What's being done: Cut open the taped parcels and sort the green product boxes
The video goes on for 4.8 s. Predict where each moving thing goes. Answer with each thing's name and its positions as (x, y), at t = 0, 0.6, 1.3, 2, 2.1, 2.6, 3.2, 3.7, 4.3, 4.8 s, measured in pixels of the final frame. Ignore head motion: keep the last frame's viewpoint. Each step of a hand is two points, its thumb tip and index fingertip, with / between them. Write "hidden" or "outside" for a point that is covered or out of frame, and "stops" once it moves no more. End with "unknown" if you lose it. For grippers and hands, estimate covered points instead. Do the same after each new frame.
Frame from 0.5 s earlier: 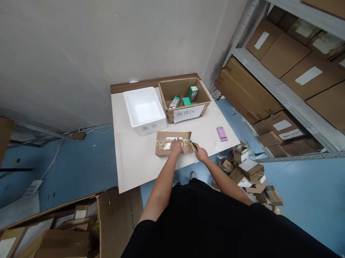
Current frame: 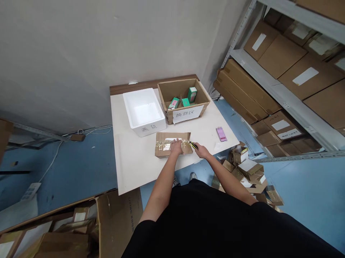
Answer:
taped cardboard parcel: (173, 144) (173, 145) (173, 144) (173, 143) (173, 145) (174, 145) (173, 145) (174, 143) (180, 146) (174, 147)
yellow and black utility knife: (194, 145) (194, 146) (194, 148) (194, 146) (192, 148) (196, 148) (195, 148) (194, 145) (193, 130) (193, 136)
left hand: (184, 156)/(182, 142) (183, 156)/(182, 143) (183, 156)/(182, 143) (183, 156)/(182, 143) (183, 156)/(181, 143) (183, 156)/(182, 143) (183, 156)/(181, 143) (171, 141)/(167, 132) (171, 155)/(173, 146) (176, 163)/(176, 149)
right hand: (196, 149)/(193, 144) (195, 150)/(193, 144) (196, 152)/(193, 146) (196, 151)/(194, 144) (195, 151)/(193, 145) (196, 151)/(194, 145) (196, 151)/(193, 145) (187, 149)/(196, 142) (186, 136)/(195, 128) (186, 146)/(194, 135)

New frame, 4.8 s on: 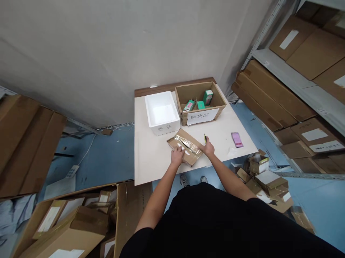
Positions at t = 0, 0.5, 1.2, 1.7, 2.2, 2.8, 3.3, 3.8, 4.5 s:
taped cardboard parcel: (186, 147) (181, 145) (183, 145) (182, 145) (183, 144) (197, 146) (181, 141) (180, 145) (188, 145)
yellow and black utility knife: (206, 138) (205, 136) (203, 143) (204, 149) (204, 147) (214, 147) (197, 139) (196, 143) hidden
left hand: (187, 163)/(187, 149) (191, 157)/(190, 146) (193, 154)/(190, 145) (192, 153)/(189, 145) (176, 144)/(169, 139) (189, 150)/(185, 143) (173, 153)/(168, 149) (179, 155)/(174, 150) (186, 150)/(176, 141)
right hand: (198, 148)/(206, 137) (203, 139)/(205, 135) (202, 144)/(202, 140) (204, 152)/(203, 147) (199, 150)/(206, 144) (211, 144)/(212, 147) (194, 140)/(195, 141) (192, 144)/(193, 145) unknown

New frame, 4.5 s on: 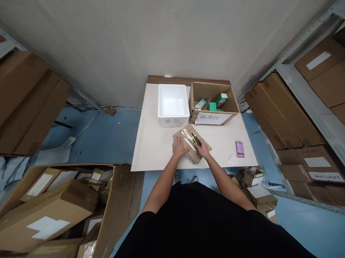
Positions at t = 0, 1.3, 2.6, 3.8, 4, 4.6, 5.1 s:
taped cardboard parcel: (192, 143) (189, 143) (181, 142) (182, 142) (182, 142) (187, 145) (187, 143)
yellow and black utility knife: hidden (193, 147) (202, 134) (207, 152) (206, 147) (211, 132) (205, 142)
left hand: (189, 148)/(181, 137) (185, 149)/(180, 135) (189, 155)/(191, 143) (190, 153)/(191, 142) (186, 145)/(184, 137) (186, 154)/(180, 149) (178, 149)/(176, 146)

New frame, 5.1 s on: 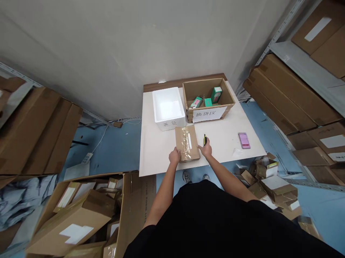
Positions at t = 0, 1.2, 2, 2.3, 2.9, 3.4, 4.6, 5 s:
taped cardboard parcel: (187, 143) (183, 145) (182, 144) (182, 144) (182, 143) (184, 145) (175, 147) (173, 148)
yellow and black utility knife: (205, 140) (204, 135) (205, 147) (205, 150) (222, 145) (225, 146) stops
left hand: (179, 151)/(176, 148) (193, 155)/(189, 143) (190, 152)/(187, 142) (190, 153)/(187, 143) (191, 151)/(186, 142) (196, 151)/(188, 144) (168, 147)/(168, 153) (170, 150)/(166, 150)
right hand: (196, 148)/(206, 141) (202, 135)/(204, 132) (203, 149)/(203, 144) (205, 153)/(204, 147) (222, 144)/(223, 147) (211, 146)/(211, 143) (183, 136)/(186, 132) (180, 136)/(183, 132)

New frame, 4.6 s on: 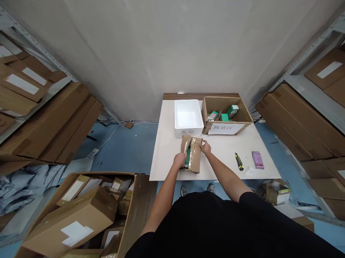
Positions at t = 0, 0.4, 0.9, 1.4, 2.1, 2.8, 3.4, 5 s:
taped cardboard parcel: (191, 153) (189, 154) (190, 154) (187, 154) (186, 155) (184, 157) (184, 156) (184, 153)
green product box: (188, 156) (188, 156) (188, 156) (188, 156) (188, 156) (188, 156) (188, 156) (187, 144)
left hand: (186, 152)/(184, 158) (187, 155)/(182, 155) (189, 141)/(186, 136) (179, 140)/(174, 134) (174, 157)/(168, 151) (181, 144)/(181, 135) (173, 137)/(167, 131) (180, 171)/(174, 159)
right hand: (199, 144)/(202, 141) (197, 143)/(200, 140) (193, 150)/(198, 142) (191, 150)/(198, 142) (201, 149)/(199, 143) (198, 163)/(197, 157) (197, 161)/(198, 158) (190, 156)/(196, 142)

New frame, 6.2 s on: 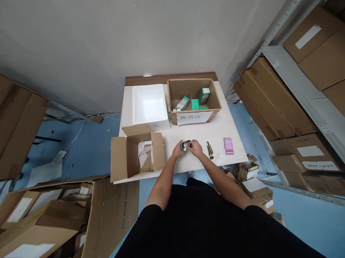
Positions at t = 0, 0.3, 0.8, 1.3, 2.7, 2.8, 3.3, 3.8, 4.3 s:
green product box: (185, 146) (185, 147) (184, 146) (183, 146) (200, 148) stops
light blue bottle: hidden hidden hidden (191, 141) (202, 130) (201, 132) (200, 128) (199, 135) (216, 134)
left hand: (185, 151)/(184, 141) (187, 152)/(186, 142) (187, 152)/(186, 143) (188, 154)/(180, 137) (209, 128)/(191, 108) (208, 127)/(191, 108) (204, 127)/(192, 108) (202, 134)/(190, 115) (205, 135)/(200, 128)
right hand: (189, 147)/(188, 144) (186, 150)/(186, 146) (185, 151)/(185, 145) (191, 139)/(197, 135) unknown

